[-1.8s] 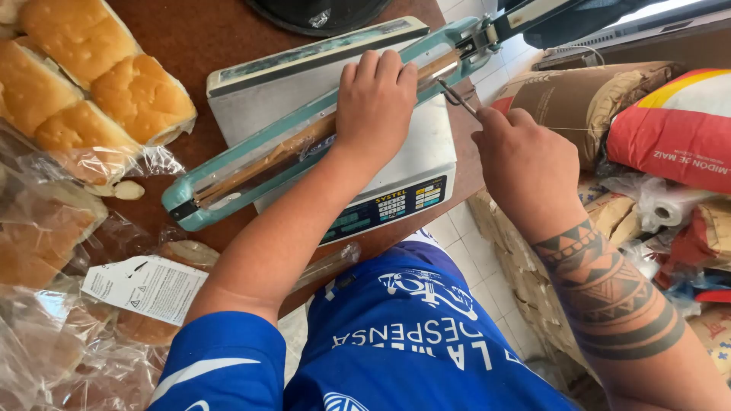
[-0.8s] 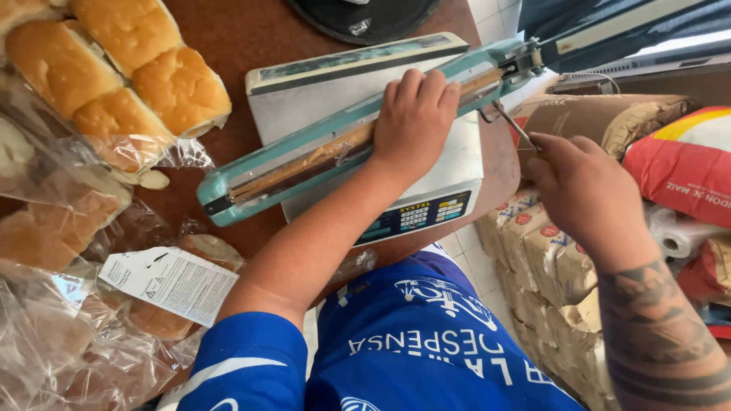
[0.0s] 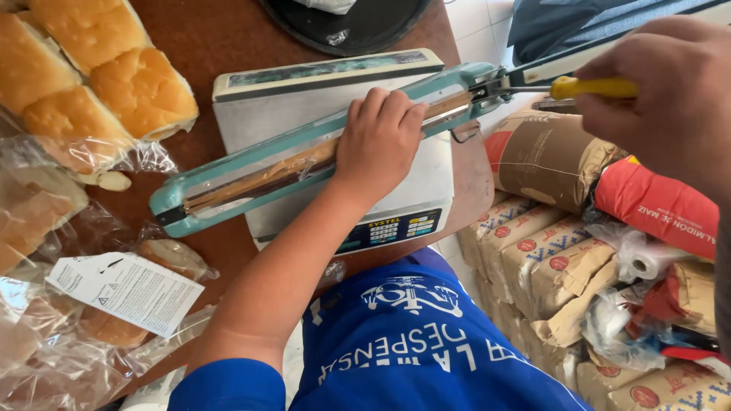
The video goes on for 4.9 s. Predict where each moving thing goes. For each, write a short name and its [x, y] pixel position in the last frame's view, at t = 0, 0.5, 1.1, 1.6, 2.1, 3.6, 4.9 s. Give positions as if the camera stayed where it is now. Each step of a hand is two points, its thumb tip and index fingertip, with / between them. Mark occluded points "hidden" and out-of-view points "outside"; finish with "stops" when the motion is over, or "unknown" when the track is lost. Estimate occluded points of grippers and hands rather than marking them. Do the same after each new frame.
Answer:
yellow-handled screwdriver: [562, 88] [545, 87] [533, 86] [537, 84] [537, 85] [545, 84] [540, 75]
right hand: [588, 96]/[587, 77] [570, 89]/[566, 75] [555, 54]/[604, 74] [550, 70]/[582, 60] [556, 74]/[579, 66] [554, 71]/[598, 33] [555, 63]/[558, 17]

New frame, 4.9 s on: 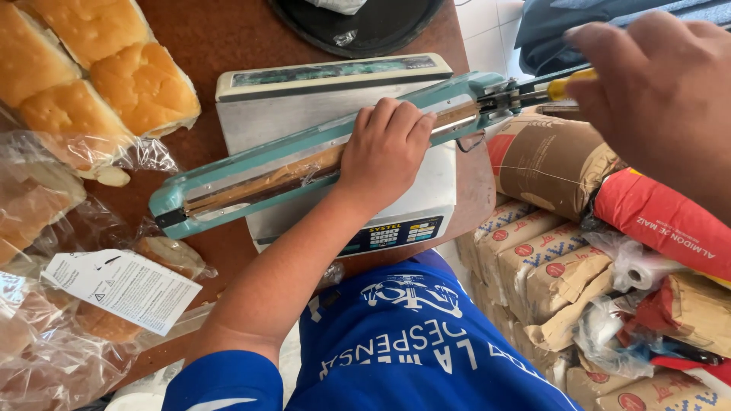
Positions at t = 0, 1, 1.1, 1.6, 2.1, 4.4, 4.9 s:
yellow-handled screwdriver: [557, 89] [559, 85] [560, 90] [561, 92] [558, 92] hidden [504, 45]
right hand: [573, 77]/[580, 31] [552, 111]/[596, 6] [561, 80]/[621, 13] [584, 72]/[594, 30] [579, 77]/[586, 33] unknown

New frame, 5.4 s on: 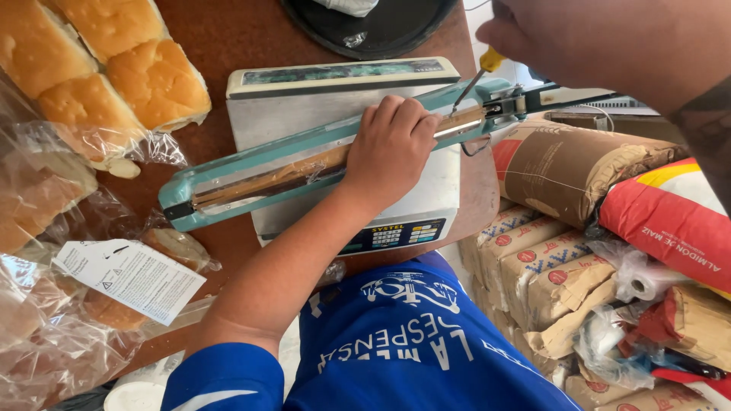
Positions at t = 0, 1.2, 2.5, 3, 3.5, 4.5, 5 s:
left hand: [432, 135]/[439, 117] [430, 132]/[437, 118] [483, 79]/[486, 72] [480, 84]/[478, 83] [484, 83]/[482, 82] [431, 154]/[410, 97] [425, 149]/[409, 96]
right hand: [491, 31]/[526, 37] [508, 53]/[511, 33] unknown

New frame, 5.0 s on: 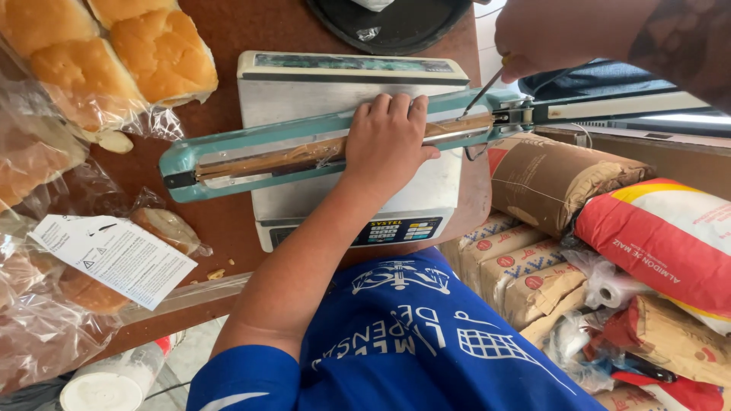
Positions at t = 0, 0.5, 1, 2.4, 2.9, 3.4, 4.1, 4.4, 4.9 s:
yellow-handled screwdriver: [506, 64] [498, 70] [498, 82] [500, 88] [549, 116] [414, 239] [392, 236] [392, 237] [386, 236]
left hand: [433, 153]/[423, 98] [430, 153]/[421, 96] [424, 154]/[414, 103] [424, 155]/[413, 109] [417, 161]/[425, 109] [302, 190]/[277, 132] [338, 174]/[321, 137] [313, 161]/[326, 140] [316, 169]/[324, 141]
right hand: [507, 77]/[522, 62] [511, 76]/[529, 63] [516, 64]/[536, 58] [550, 53]/[549, 69] [555, 146]/[529, 86] [415, 253]/[408, 214] [391, 245]/[383, 211] [391, 246]/[383, 213] [385, 246]/[378, 214]

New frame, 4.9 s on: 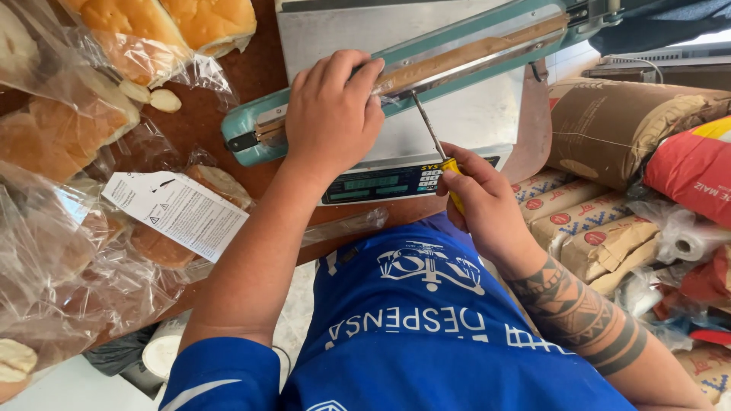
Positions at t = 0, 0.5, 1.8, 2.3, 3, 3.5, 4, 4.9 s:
yellow-handled screwdriver: [449, 167] [451, 151] [450, 148] [442, 138] [425, 128] [436, 135] [449, 142] [449, 147]
left hand: [372, 97]/[380, 63] [391, 115]/[386, 58] [397, 121]/[385, 45] [387, 111]/[379, 56] [389, 116]/[380, 64] [430, 108]/[413, 110] [410, 97]/[429, 28] [399, 95]/[421, 47]
right hand: [449, 175]/[438, 146] [457, 154]/[433, 122] [458, 162]/[443, 132] [438, 140]/[426, 123] [440, 154]/[420, 123] [449, 159]/[445, 141] [459, 156]/[451, 136] [472, 175]/[456, 149]

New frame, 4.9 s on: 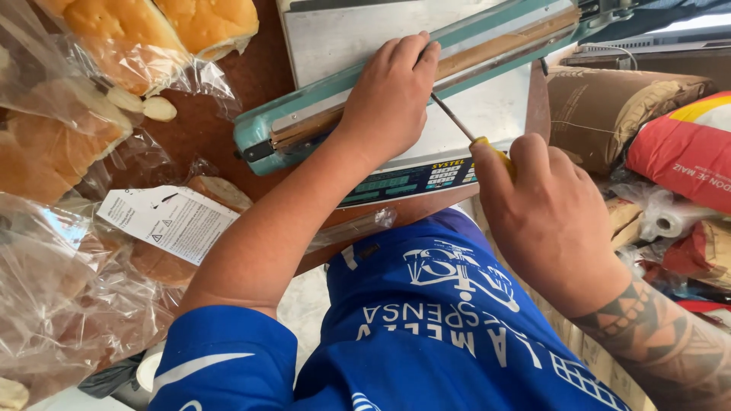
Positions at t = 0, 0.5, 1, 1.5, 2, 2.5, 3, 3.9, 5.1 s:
teal impulse heat sealer: [423, 75] [419, 76] [419, 76] [420, 75] [433, 70] [451, 66] [451, 69] [434, 68] [434, 67]
yellow-handled screwdriver: [480, 145] [484, 145] [479, 150] [501, 156] [519, 191] [540, 167] [665, 72] outside outside
left hand: [413, 91]/[436, 42] [413, 91]/[435, 44] [414, 90]/[436, 44] [413, 84]/[442, 49] [434, 78]/[436, 79] [409, 108]/[423, 86] [385, 164]/[380, 148] [411, 108]/[392, 63] [412, 109]/[393, 62]
right hand: [503, 172]/[488, 147] [489, 161]/[501, 159] [495, 168]/[495, 151] [502, 171]/[512, 150] [520, 205]/[530, 185] [554, 196]/[552, 163] outside outside outside

